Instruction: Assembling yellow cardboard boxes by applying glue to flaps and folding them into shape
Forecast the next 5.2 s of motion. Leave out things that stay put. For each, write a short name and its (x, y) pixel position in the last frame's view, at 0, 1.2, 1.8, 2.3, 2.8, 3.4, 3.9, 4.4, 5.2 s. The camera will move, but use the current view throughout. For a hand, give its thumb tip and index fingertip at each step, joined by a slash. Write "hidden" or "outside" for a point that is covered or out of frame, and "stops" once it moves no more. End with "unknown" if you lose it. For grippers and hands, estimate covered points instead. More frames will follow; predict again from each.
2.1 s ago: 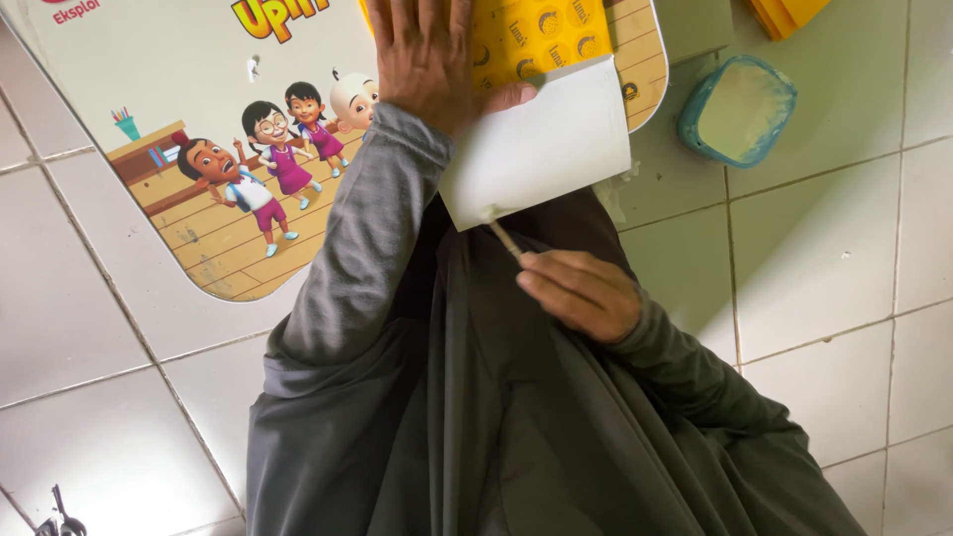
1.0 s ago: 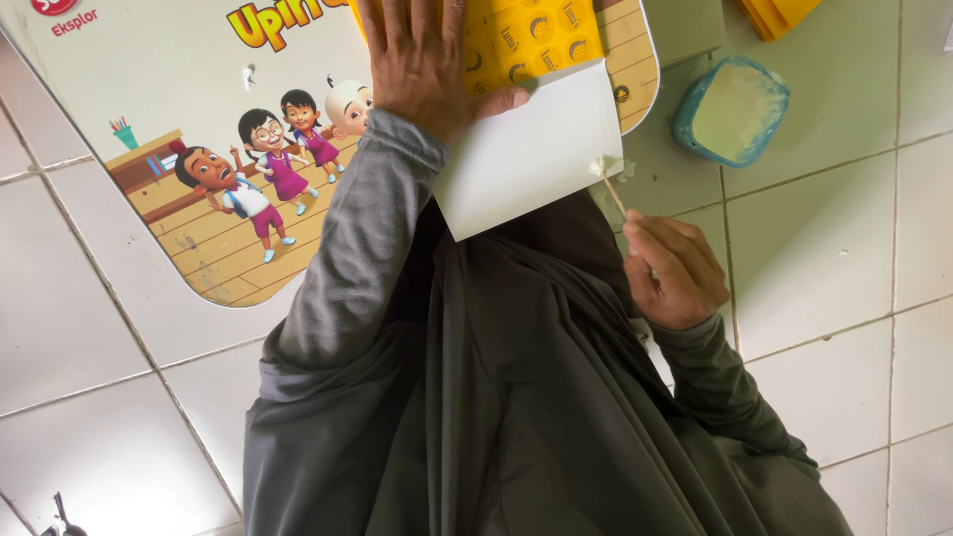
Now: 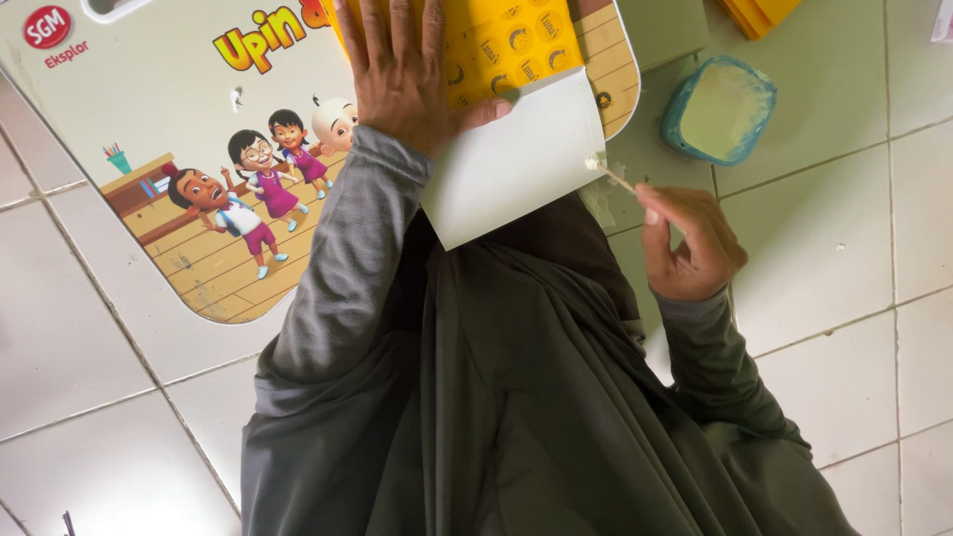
yellow cardboard box blank: (482, 82) (475, 60) (477, 61) (477, 61) (477, 60) (478, 61) (472, 58) (469, 18) (460, 16)
wooden glue stick: (624, 183) (460, 152) (473, 231) (443, 183) (441, 166) (474, 244) (467, 218) (852, 96) (788, 121)
left hand: (519, 111)/outside (448, 141)/outside (442, 110)/outside (445, 109)/outside (443, 108)/(427, 2) (445, 109)/(429, 1) (440, 112)/outside (438, 109)/outside (436, 113)/outside
right hand: (657, 203)/(649, 194) (469, 146)/(455, 138) (497, 230)/(473, 227) (481, 189)/(457, 185) (480, 167)/(450, 168) (500, 261)/(485, 253) (498, 241)/(478, 231) (856, 132)/(866, 126) (798, 147)/(802, 132)

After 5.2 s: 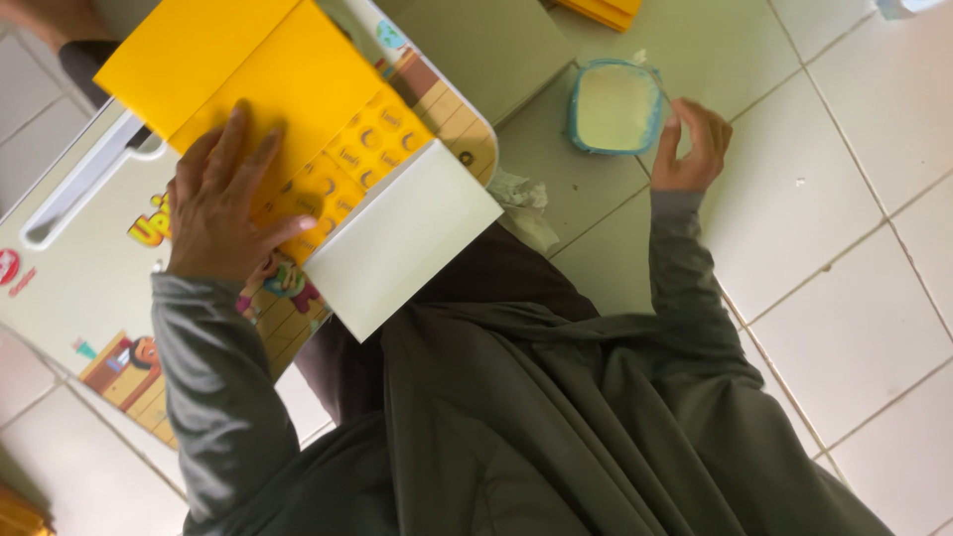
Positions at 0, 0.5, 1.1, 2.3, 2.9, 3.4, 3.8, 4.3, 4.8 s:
yellow cardboard box blank: (305, 134) (274, 147) (257, 131) (270, 140) (310, 141) (317, 133) (309, 129) (311, 123) (268, 157)
wooden glue stick: (663, 97) (633, 100) stops
crumpled white tissue: (521, 205) (521, 205) (521, 205) (521, 205) (513, 199) (402, 231) (319, 225) (311, 229) (309, 233)
left hand: (313, 219)/(272, 127) (145, 174)/(219, 128) (335, 203)/(290, 159) (409, 226)/(342, 191) (329, 198)/(339, 152) (323, 187)/(342, 152) (330, 188)/(342, 144) (323, 169)/(341, 141) (317, 183)/(318, 118)
right hand: (678, 118)/(676, 104) (412, 290)/(394, 244) (356, 248)/(321, 205) (349, 162)/(304, 121) (518, 240)/(502, 212) (414, 233)/(399, 234) (299, 278)/(280, 272) (355, 203)/(330, 193) (354, 246)/(330, 209)

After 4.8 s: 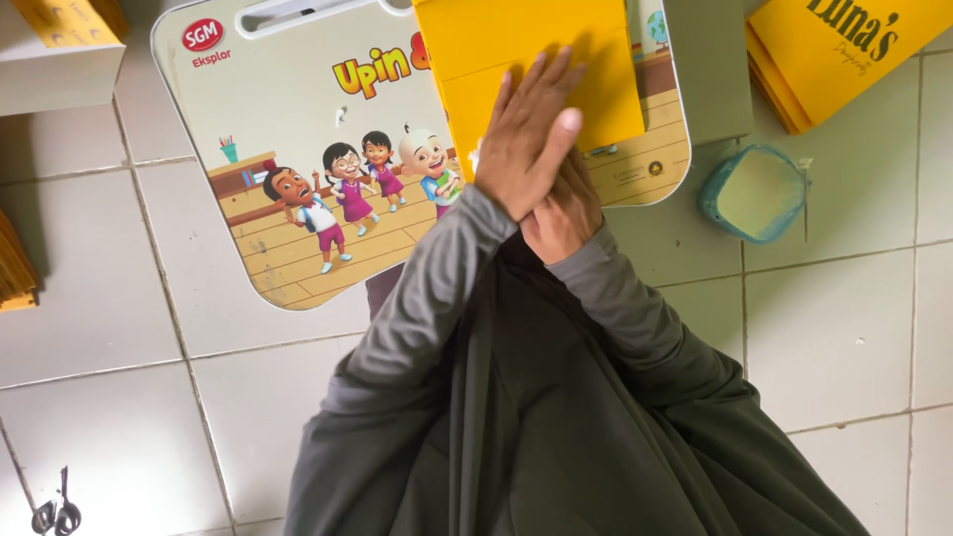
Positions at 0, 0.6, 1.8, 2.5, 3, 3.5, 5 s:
yellow cardboard box blank: (529, 71) (527, 50) (518, 51) (509, 45) (522, 39) (524, 36) (513, 29)
crumpled white tissue: (479, 158) (544, 166) hidden (594, 26) (608, 46) hidden outside
left hand: (573, 118)/(582, 62) (464, 106)/(512, 20) (579, 207)/(557, 138) (562, 118)/(558, 69) (583, 98)/(580, 29) (581, 103)/(577, 34) (539, 132)/(528, 83)
right hand: (515, 191)/(520, 147) (562, 184)/(549, 164) unknown

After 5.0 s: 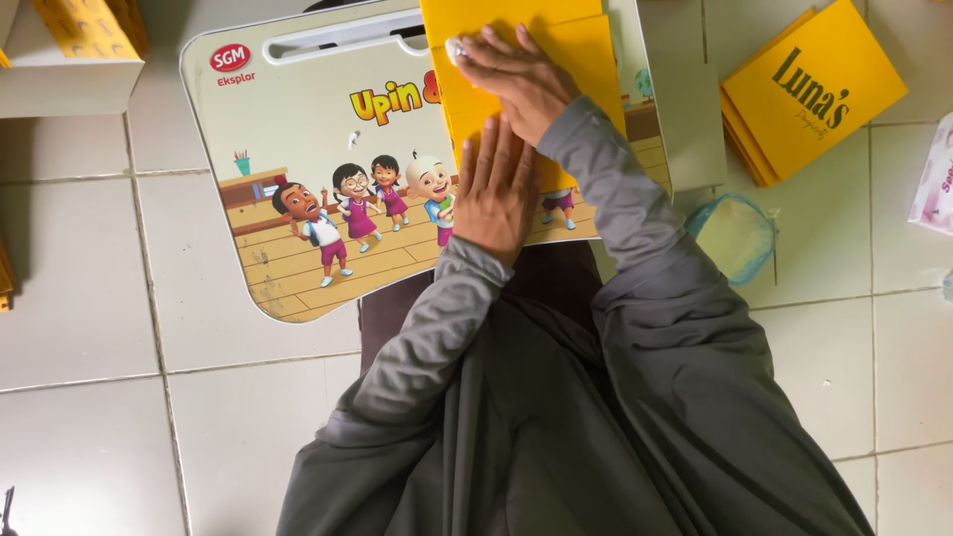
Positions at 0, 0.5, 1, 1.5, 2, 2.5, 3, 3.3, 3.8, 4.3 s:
yellow cardboard box blank: (521, 82) (526, 82) (522, 84) (522, 83) (522, 78) (522, 76) (526, 82) (528, 89) (530, 83) (551, 90)
crumpled white tissue: (457, 51) (443, 130) (450, 59) (573, 41) (526, 23) (689, 217) (629, 286) stops
left hand: (540, 172)/(532, 129) (539, 181)/(534, 145) (534, 184)/(535, 145) (521, 182)/(539, 138) (530, 186)/(539, 142) (528, 184)/(532, 147) (502, 178)/(502, 150) (493, 178)/(459, 120) (495, 178)/(455, 114) (488, 210)/(461, 150)
right hand: (499, 88)/(461, 58) (490, 143)/(449, 139) (506, 88)/(454, 65) (590, 88)/(566, 50) (563, 72)/(519, 38) (698, 219)/(716, 175) (651, 285)/(647, 279) (672, 281)/(662, 272) (621, 167)/(642, 130) (643, 189)/(656, 129)

